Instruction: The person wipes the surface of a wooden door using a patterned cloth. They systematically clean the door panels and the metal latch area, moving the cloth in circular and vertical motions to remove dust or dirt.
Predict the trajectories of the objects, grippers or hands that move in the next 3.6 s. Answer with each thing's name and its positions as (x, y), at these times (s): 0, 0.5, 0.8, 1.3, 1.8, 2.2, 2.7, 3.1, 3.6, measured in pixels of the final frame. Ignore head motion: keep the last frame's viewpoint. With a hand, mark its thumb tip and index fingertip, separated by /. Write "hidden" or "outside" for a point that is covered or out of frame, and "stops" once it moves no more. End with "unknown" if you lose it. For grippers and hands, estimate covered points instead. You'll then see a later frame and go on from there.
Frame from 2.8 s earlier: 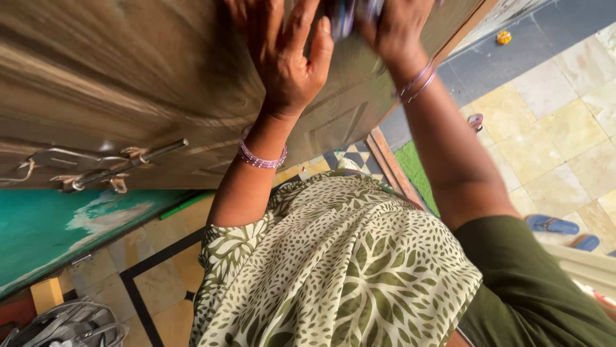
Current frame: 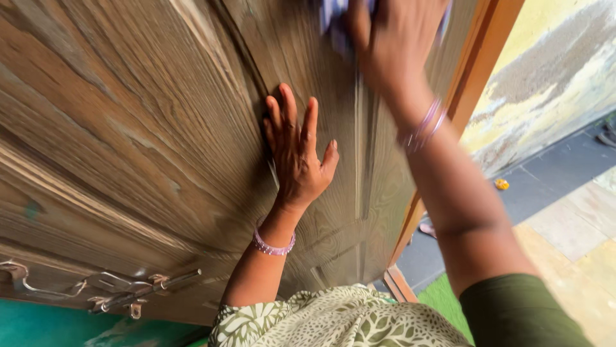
blue and purple patterned cloth: hidden (376, 74) (387, 106) (403, 149) (345, 121) (380, 160) (354, 173) (337, 139) (378, 158)
brown panelled wooden door: (236, 164) (236, 164) (236, 164) (236, 164) (236, 164) (266, 195) (272, 195) (263, 200) (258, 201)
left hand: (333, 139)/(309, 96) (345, 151)/(329, 113) (344, 153)/(332, 117) (337, 159)/(336, 128) (338, 170)/(333, 142) (338, 185)/(340, 159) (330, 193)/(316, 172) (318, 197)/(302, 176) (320, 194)/(307, 173)

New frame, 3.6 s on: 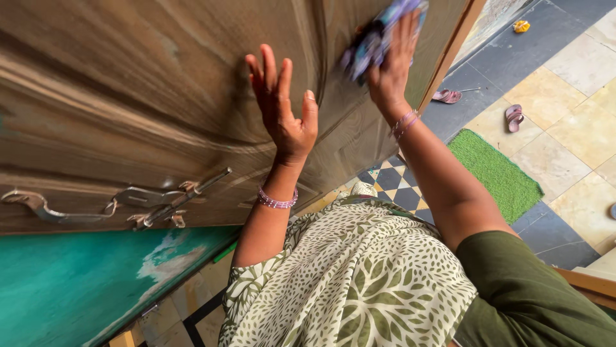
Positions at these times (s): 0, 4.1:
blue and purple patterned cloth: (379, 40) outside
brown panelled wooden door: (231, 104) (157, 116)
left hand: (306, 90)/(285, 60) (282, 90)/(240, 70)
right hand: (371, 53)/(389, 18) (226, 0)/outside

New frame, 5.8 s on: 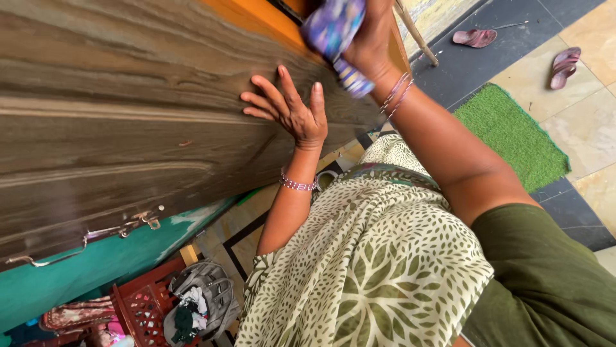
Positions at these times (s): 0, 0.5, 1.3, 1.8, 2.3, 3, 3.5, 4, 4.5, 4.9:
blue and purple patterned cloth: hidden (382, 63) (344, 73) (384, 75) (350, 36) (414, 40) outside outside outside (370, 15)
brown panelled wooden door: (188, 120) (189, 120) (197, 117) (194, 116) (245, 131) (272, 133) (271, 122) (276, 99) (284, 87) (292, 101)
left hand: (316, 87)/(280, 72) (320, 87)/(287, 70) (315, 82)/(294, 59) (319, 84)/(304, 60) (328, 88)/(295, 72) (359, 85)/(334, 67) (326, 87)/(294, 70) (335, 86)/(305, 70) (343, 97)/(315, 78) (325, 92)/(294, 79)

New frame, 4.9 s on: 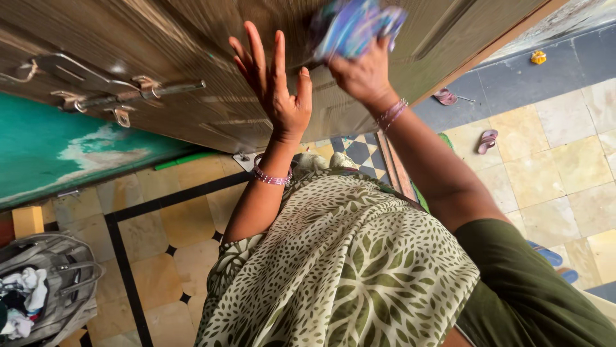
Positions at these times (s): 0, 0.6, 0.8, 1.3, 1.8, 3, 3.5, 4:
blue and purple patterned cloth: (354, 29) (413, 37) (410, 30) (409, 76) (402, 50) (302, 80) (443, 47) (319, 31)
brown panelled wooden door: (268, 58) (269, 59) (254, 63) (250, 68) (249, 66) (284, 77) (330, 77) (354, 59)
left hand: (302, 66)/(280, 34) (338, 74)/(326, 39) (338, 76)/(324, 40) (326, 77)/(305, 38) (321, 75)/(300, 41) (272, 86)/(262, 59) (263, 67)/(238, 38) (283, 51)/(251, 17)
right hand: (343, 65)/(334, 52) (382, 54)/(395, 26) (412, 28)/outside (378, 89)/(396, 65) (368, 52)/(369, 32) (310, 100)/(303, 93) (400, 34)/(410, 30) (317, 41)/(308, 24)

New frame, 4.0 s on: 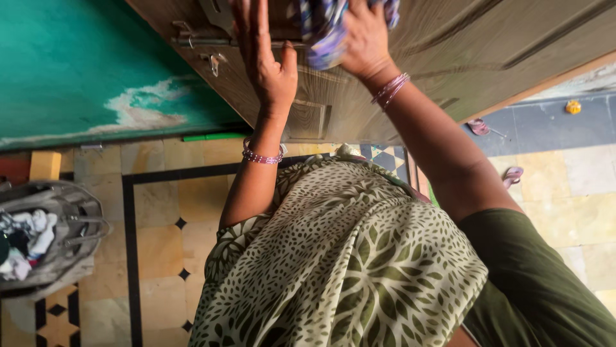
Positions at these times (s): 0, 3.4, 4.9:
blue and purple patterned cloth: (329, 27) hidden (465, 5)
brown panelled wooden door: (356, 58) outside (297, 6)
left hand: (289, 40)/outside outside (355, 31)/outside

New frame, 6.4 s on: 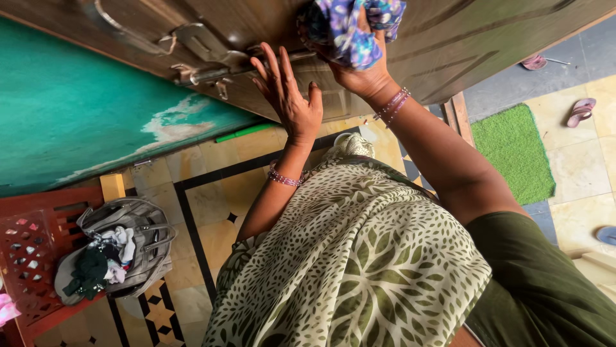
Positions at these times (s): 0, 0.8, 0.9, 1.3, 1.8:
blue and purple patterned cloth: (350, 29) (337, 63) (321, 63) (338, 69) (435, 67)
brown panelled wooden door: (351, 43) (375, 54) (377, 53) (378, 52) (349, 55)
left hand: (313, 80)/(281, 47) (291, 95)/(271, 62) (288, 96)/(267, 63) (304, 92)/(288, 61) (347, 87)/(350, 59)
right hand: (325, 55)/(318, 30) (325, 80)/(317, 63) (313, 82)/(303, 69) (338, 85)/(327, 71) (424, 76)/(428, 54)

